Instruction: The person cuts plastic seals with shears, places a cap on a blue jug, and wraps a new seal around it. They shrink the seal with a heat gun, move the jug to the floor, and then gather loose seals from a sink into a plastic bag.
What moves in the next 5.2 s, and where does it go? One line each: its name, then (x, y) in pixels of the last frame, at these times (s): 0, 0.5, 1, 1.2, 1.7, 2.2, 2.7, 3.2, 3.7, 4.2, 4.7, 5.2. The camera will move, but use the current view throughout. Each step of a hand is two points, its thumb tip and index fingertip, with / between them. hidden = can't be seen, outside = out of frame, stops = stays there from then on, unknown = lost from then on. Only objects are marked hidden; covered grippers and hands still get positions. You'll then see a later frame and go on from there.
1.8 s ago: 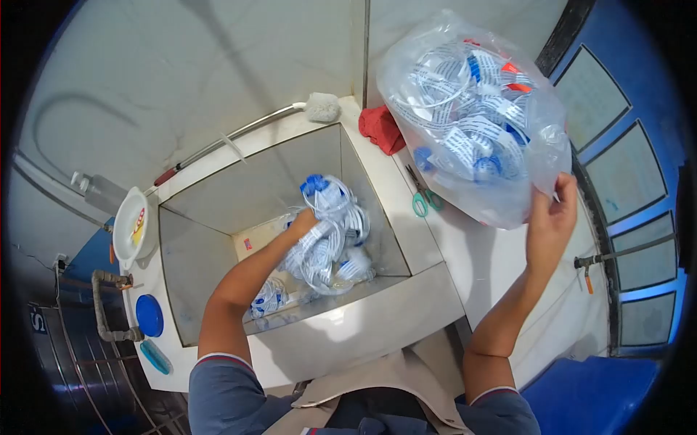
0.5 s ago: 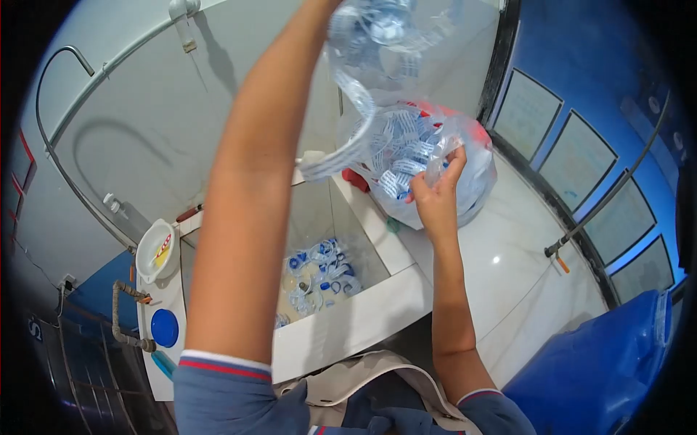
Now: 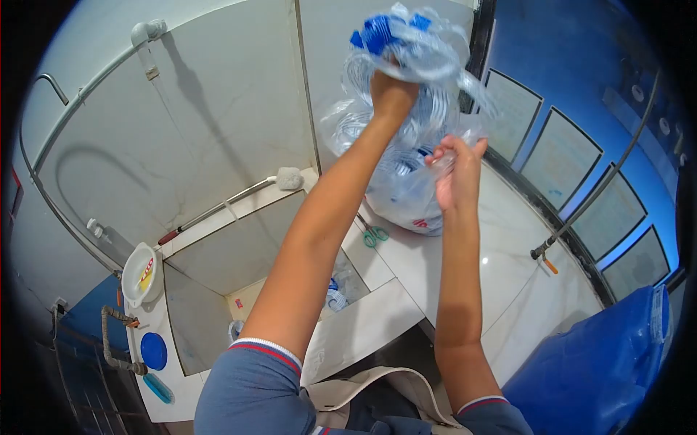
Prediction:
translucent plastic bag with red print: (407, 179) (412, 178) (396, 177) (393, 176) (392, 176) (390, 179) (395, 180) (393, 178) (394, 177) (394, 177) (405, 178) (410, 178)
bunch of white and blue plastic seals: (408, 65) (415, 129) (397, 150) (394, 154) (401, 164) (397, 146) (405, 156) (398, 162) (394, 165) (396, 158) stops
left hand: (416, 70)/(407, 59) (419, 158)/(420, 148) (429, 177)/(439, 167) (434, 174)/(443, 164) (458, 171)/(467, 161) (443, 169)/(455, 155) (409, 182)/(412, 186) (430, 158)/(435, 140) (402, 175)/(410, 172) (413, 171)/(417, 162) (422, 140)/(435, 127) (383, 117)/(380, 112)
right hand: (446, 140)/(470, 126) (476, 131)/(482, 110) (428, 134)/(428, 112) (413, 140)/(409, 126) (443, 164)/(448, 126) (416, 158)/(453, 134) (420, 172)/(446, 157) (416, 169)/(438, 154) (435, 160)/(450, 136) (439, 152)/(433, 125) (446, 125)/(445, 111) (456, 133)/(473, 134)

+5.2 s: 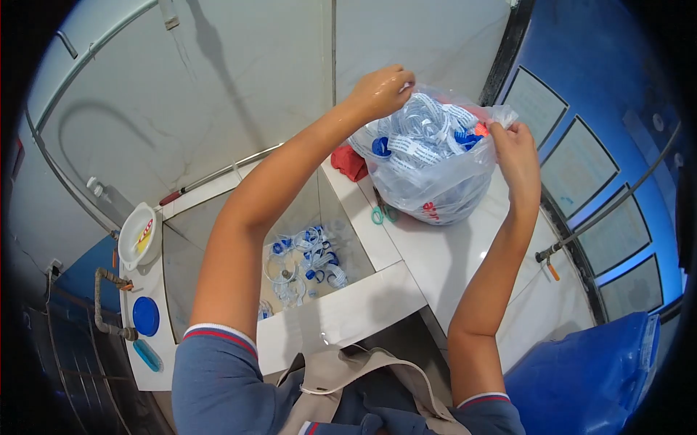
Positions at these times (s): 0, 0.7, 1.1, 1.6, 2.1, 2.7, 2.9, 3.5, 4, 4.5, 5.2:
bunch of white and blue plastic seals: (310, 261) (310, 261) (310, 261) (296, 265) (286, 264) (219, 267) (256, 268) (263, 274) (274, 291) (278, 303) (238, 284)
left hand: (416, 94)/(413, 88) (187, 290)/(189, 287) (186, 334)/(185, 324) (186, 331)/(185, 323) (187, 329)/(186, 325) stops
right hand: (492, 122)/(505, 127) (278, 245)/(279, 236) (236, 267)/(241, 268) (230, 307)/(233, 306) (308, 310)/(291, 306) (256, 324)/(248, 325) (303, 305)/(298, 305) (276, 268)/(270, 251) (306, 298)/(310, 289) (314, 312)/(312, 306) (260, 271)/(257, 268)

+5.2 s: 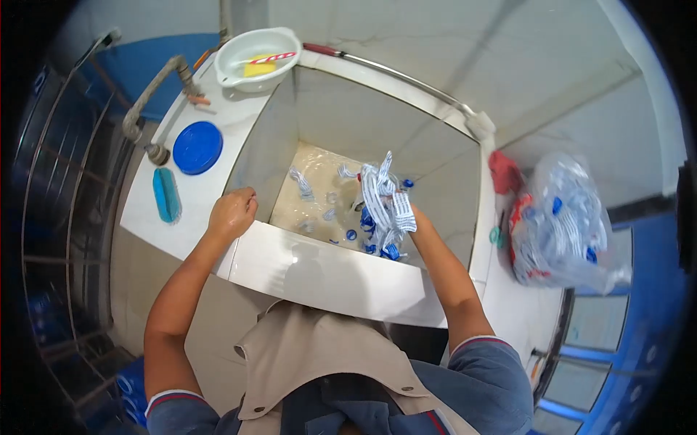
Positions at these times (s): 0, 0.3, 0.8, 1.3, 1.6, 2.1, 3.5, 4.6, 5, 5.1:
translucent plastic bag with red print: (562, 226) (562, 226) (554, 232) (549, 219) (556, 222) (563, 227) stops
bunch of white and blue plastic seals: (383, 209) (477, 210) (640, 191) (599, 189) (579, 196) (571, 209) hidden hidden hidden hidden
small bunch of plastic seals and blue rings: hidden hidden (405, 231) (405, 231) (405, 231) (405, 231) (405, 231) (380, 228) (360, 230) (336, 223)
left hand: (252, 200)/(252, 199) (331, 200)/(335, 191) (578, 176)/(578, 154) (596, 146)/(591, 149) (606, 140)/(602, 145) (624, 160)/(621, 163) (581, 169)/(574, 163) (261, 209)/(264, 201) stops
right hand: (379, 197)/(373, 191) (488, 191)/(487, 180) (667, 218)/(670, 212) (614, 192)/(609, 187) (590, 201)/(599, 198) (562, 203)/(568, 195) (615, 198)/(609, 196) (384, 192)/(394, 180) (362, 231)/(365, 224) (354, 230)/(354, 224)

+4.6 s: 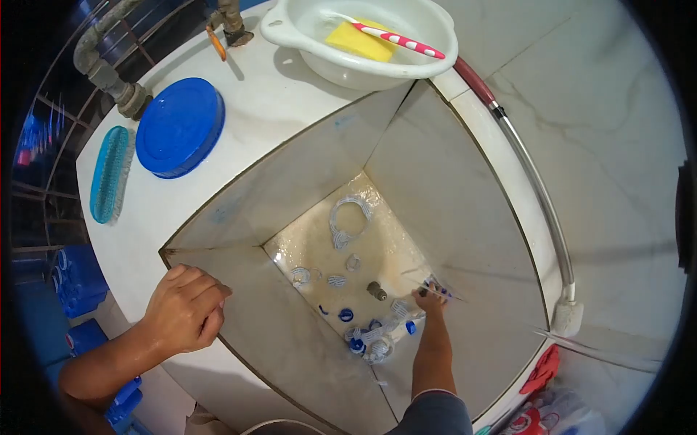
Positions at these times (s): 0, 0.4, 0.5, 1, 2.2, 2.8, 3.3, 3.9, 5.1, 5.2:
small bunch of plastic seals and blue rings: (381, 332) (358, 324) (337, 303) (325, 280) (325, 280) (319, 265) (308, 266) (305, 241) (345, 311) (388, 365)
left hand: (214, 307)/(226, 297) (219, 308)/(228, 302) (219, 307)/(228, 302) (220, 307)/(229, 300) (220, 310)/(227, 307) (217, 309)/(225, 305) (219, 310)/(225, 305) (217, 310)/(227, 302) (218, 319)/(217, 317) (220, 323)/(219, 319)
right hand: (415, 292)/(434, 283) (360, 319)/(370, 311) (353, 316)/(358, 306) (421, 299)/(423, 293) (375, 374)/(376, 373) (337, 269)/(345, 266) (319, 252)/(324, 249) (317, 226)/(337, 230) (344, 324)/(338, 299) (377, 376)/(380, 349)

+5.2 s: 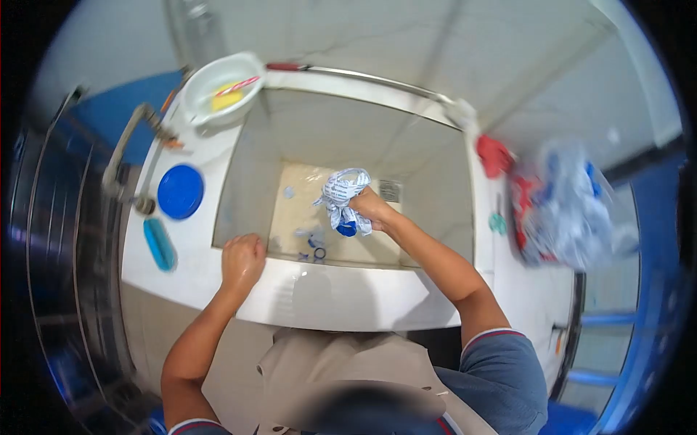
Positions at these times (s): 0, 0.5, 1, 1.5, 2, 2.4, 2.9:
small bunch of plastic seals and blue rings: (346, 200) (641, 188) (581, 174) (588, 188) (599, 199) hidden hidden
left hand: (259, 243)/(258, 245) (263, 245)/(262, 246) (260, 245)/(259, 246) (261, 244)/(260, 245) (262, 244)/(261, 242) (228, 242)/(233, 228) (225, 236)/(228, 220)
right hand: (342, 205)/(332, 194) (630, 185)/(628, 172) (591, 172)/(591, 166) (590, 184)/(593, 162) (627, 175)/(626, 180) (348, 208)/(350, 220) (314, 223)/(318, 214)

